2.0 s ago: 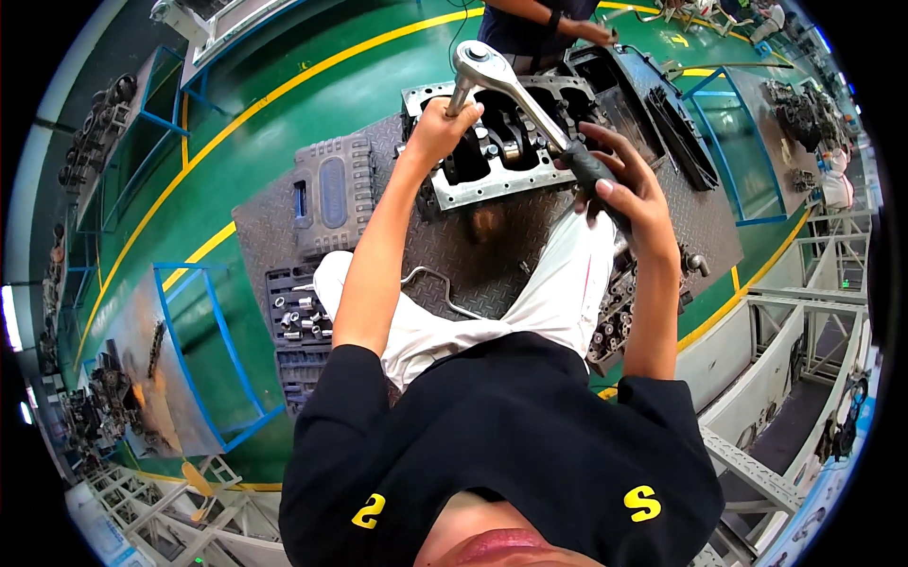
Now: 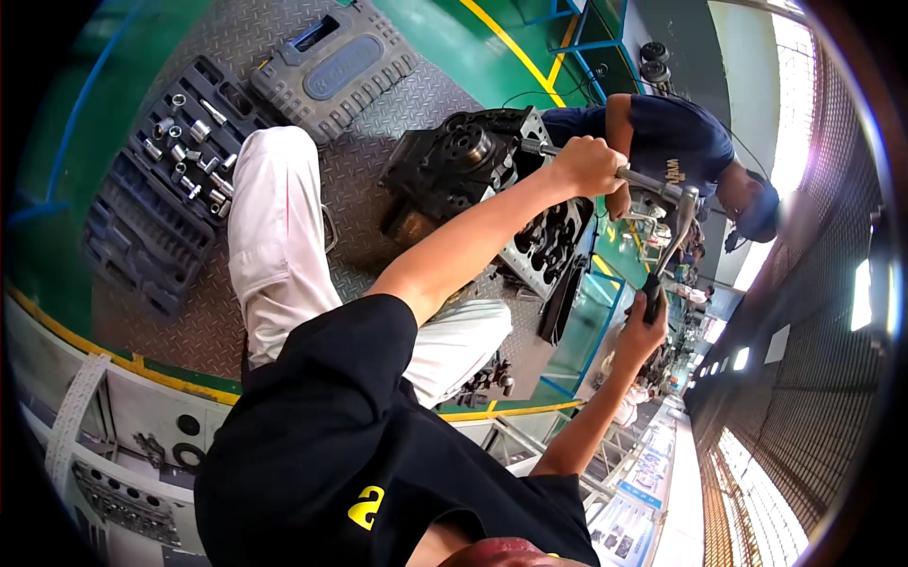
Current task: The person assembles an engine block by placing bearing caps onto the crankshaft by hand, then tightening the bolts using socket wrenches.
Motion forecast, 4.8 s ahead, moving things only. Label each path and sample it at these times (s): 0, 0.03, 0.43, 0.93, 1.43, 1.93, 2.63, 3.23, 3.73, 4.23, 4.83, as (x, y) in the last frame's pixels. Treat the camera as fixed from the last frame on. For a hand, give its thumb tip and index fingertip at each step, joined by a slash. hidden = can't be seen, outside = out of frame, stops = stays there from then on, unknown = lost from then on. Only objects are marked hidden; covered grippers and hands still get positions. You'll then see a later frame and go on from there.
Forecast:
chrome ratchet wrench with black grip and socket extension: (671, 248) (673, 244) (657, 229) (695, 215) (660, 198) (686, 218) (691, 150) (667, 260) (658, 212) (648, 170) (626, 115)
left hand: (620, 176)/(613, 174) (620, 174)/(614, 173) (612, 186)/(603, 184) (620, 175)/(615, 176) (595, 176)/(591, 174) (598, 166)/(595, 166) (578, 170)/(577, 170) (581, 176)/(583, 179) (666, 162)/(661, 146) (629, 124)/(610, 122) (617, 159)/(604, 155)
right hand: (638, 295)/(653, 287) (639, 293)/(656, 283) (619, 248)/(647, 234) (692, 235)/(700, 217) (622, 166)/(659, 112) (680, 258)/(674, 244) (691, 54)/(687, 44) (586, 334)/(640, 324) outside (663, 232)/(666, 227) (681, 55)/(676, 46)

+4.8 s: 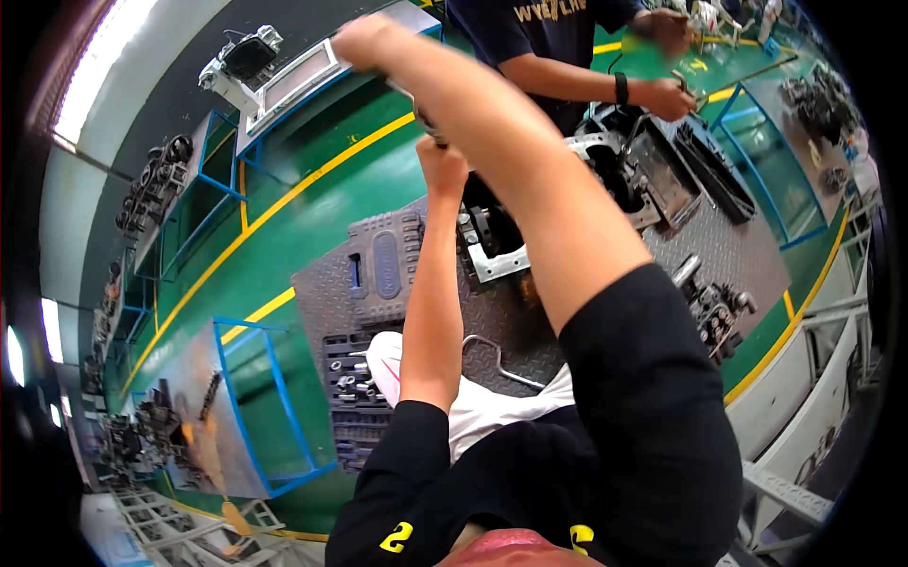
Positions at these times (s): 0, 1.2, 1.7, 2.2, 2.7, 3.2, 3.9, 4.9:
chrome ratchet wrench with black grip and socket extension: (418, 111) (452, 82) (424, 110) (474, 93) (437, 191) (358, 161) (396, 88) (463, 93)
left hand: (464, 125)/(463, 135) (429, 128)/(426, 152) (473, 141)/(466, 157) (459, 142)/(453, 166) (447, 147)/(441, 174) (449, 145)/(445, 169) (474, 153)/(460, 175) (461, 158)/(454, 183)
right hand: (351, 56)/(348, 56) (514, 72)/(527, 66) (266, 184)/(252, 168) (527, 70)/(520, 71) (470, 311)/(467, 267) (271, 255)/(273, 236) (324, 85)/(330, 85) (526, 38)/(527, 48)

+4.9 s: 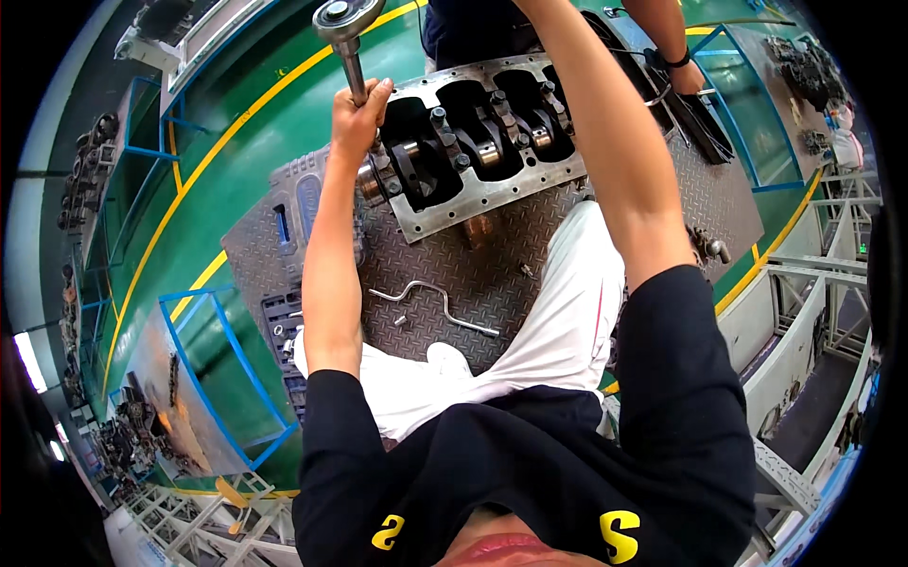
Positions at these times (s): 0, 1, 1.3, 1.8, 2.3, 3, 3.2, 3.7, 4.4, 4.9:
chrome ratchet wrench with black grip and socket extension: (372, 7) (397, 77) (373, 93) (412, 45) (435, 98) (427, 180) (449, 109) (472, 155) (425, 72) (457, 40)
left hand: (372, 88)/(366, 120) (328, 31)/(333, 40) (344, 22)/(341, 39) (338, 25)/(342, 55) (357, 67)/(357, 89) (399, 84)/(385, 104) (389, 105)/(384, 114) (412, 71)/(406, 83) (354, 85)/(360, 108) (407, 87)/(404, 91)
right hand: outside (417, 105)/(488, 114) (406, 161)/(461, 163) (455, 93)/(518, 71) (487, 146)/(538, 116) (446, 277)/(505, 224) (508, 143)/(535, 109) (474, 243)/(515, 232) (488, 94)/(501, 64) (498, 31)/(493, 1)

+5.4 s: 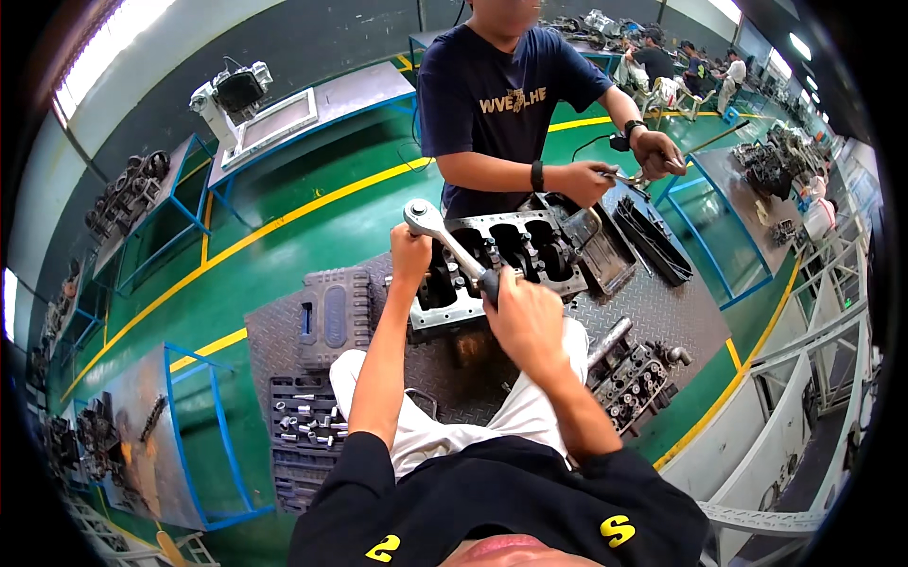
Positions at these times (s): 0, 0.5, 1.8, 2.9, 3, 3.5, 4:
chrome ratchet wrench with black grip and socket extension: (464, 258) (465, 241) (484, 228) (446, 209) (437, 208) (396, 210) (408, 206)
left hand: (425, 226)/(424, 233) (419, 224)/(419, 232) (435, 205)/(432, 211) (409, 195)/(405, 211) (403, 196)/(399, 211) (385, 200)/(394, 195) (394, 197)/(394, 216)
right hand: (491, 294)/(512, 283) (512, 252)/(519, 243) (505, 255)/(525, 251) (622, 296)/(604, 295) (611, 295)/(594, 294) (596, 292)/(588, 284) (598, 288)/(584, 280)

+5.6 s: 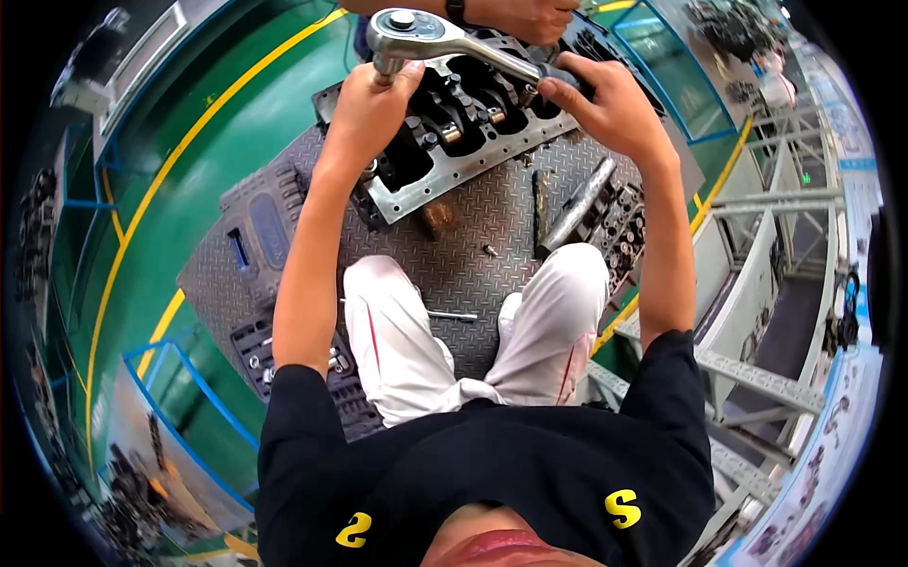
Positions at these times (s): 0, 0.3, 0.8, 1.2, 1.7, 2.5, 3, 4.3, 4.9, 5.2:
chrome ratchet wrench with black grip and socket extension: (504, 61) (511, 53) (476, 52) (481, 73) (493, 83) (474, 149) (446, 172) (452, 35) (430, 16) (443, 28)
left hand: (421, 63)/(407, 95) (417, 60)/(407, 89) (397, 53)/(395, 83) (395, 70)/(392, 90) (394, 71)/(393, 79) (399, 75)/(389, 109) (409, 70)/(394, 100) (370, 27)/(365, 49) (349, 24)/(346, 49) (362, 21)/(360, 39)
right hand: (539, 91)/(560, 80) (540, 78)/(564, 76) (516, 75)/(542, 73) (524, 96)/(554, 89) (525, 110)/(564, 100) (497, 180)/(567, 203) (472, 262)/(533, 233) (503, 68)/(516, 38) (481, 31)/(524, 30) (488, 51)/(535, 56)

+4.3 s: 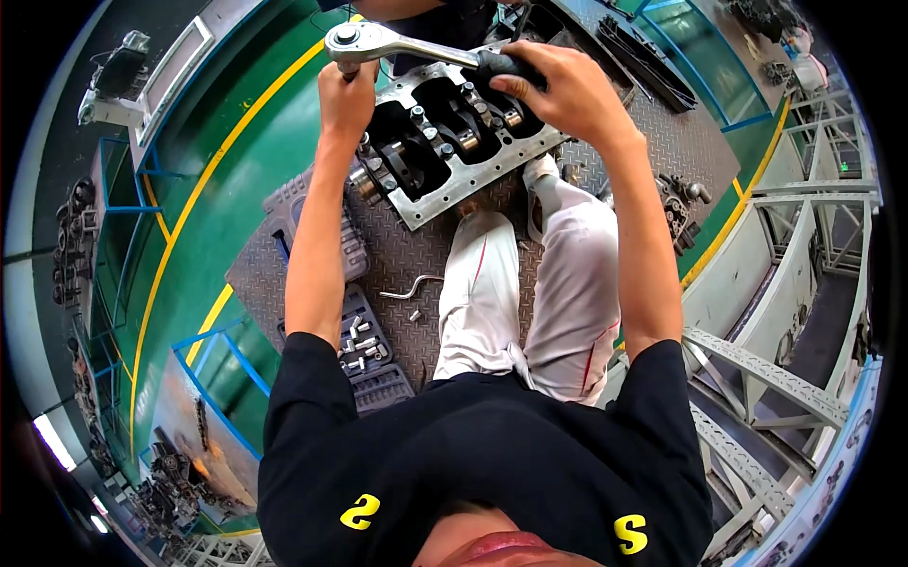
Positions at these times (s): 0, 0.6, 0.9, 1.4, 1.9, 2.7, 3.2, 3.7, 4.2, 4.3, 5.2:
chrome ratchet wrench with black grip and socket extension: (447, 54) (422, 39) (435, 50) (418, 118) (461, 62) (441, 41) (592, 96) (597, 106) (587, 82) (590, 58) (561, 92)
left hand: (372, 53)/(372, 73) (351, 53)/(353, 76) (363, 48)/(365, 65) (369, 49)/(378, 64) (391, 60)/(388, 71) (366, 35)/(369, 59) (522, 73)/(509, 89) (524, 69)/(509, 84) (522, 84)/(507, 100) (542, 91)/(517, 109) (490, 65)/(484, 85)
right hand: (495, 84)/(508, 50) (467, 52)/(513, 41) (473, 74)/(524, 68) (438, 194)/(490, 198) (495, 93)/(529, 70) (483, 81)/(540, 81) (627, 140)/(659, 122) (621, 160)/(655, 145) (610, 109)/(636, 83) (606, 69)/(617, 36) (591, 133)/(635, 146)

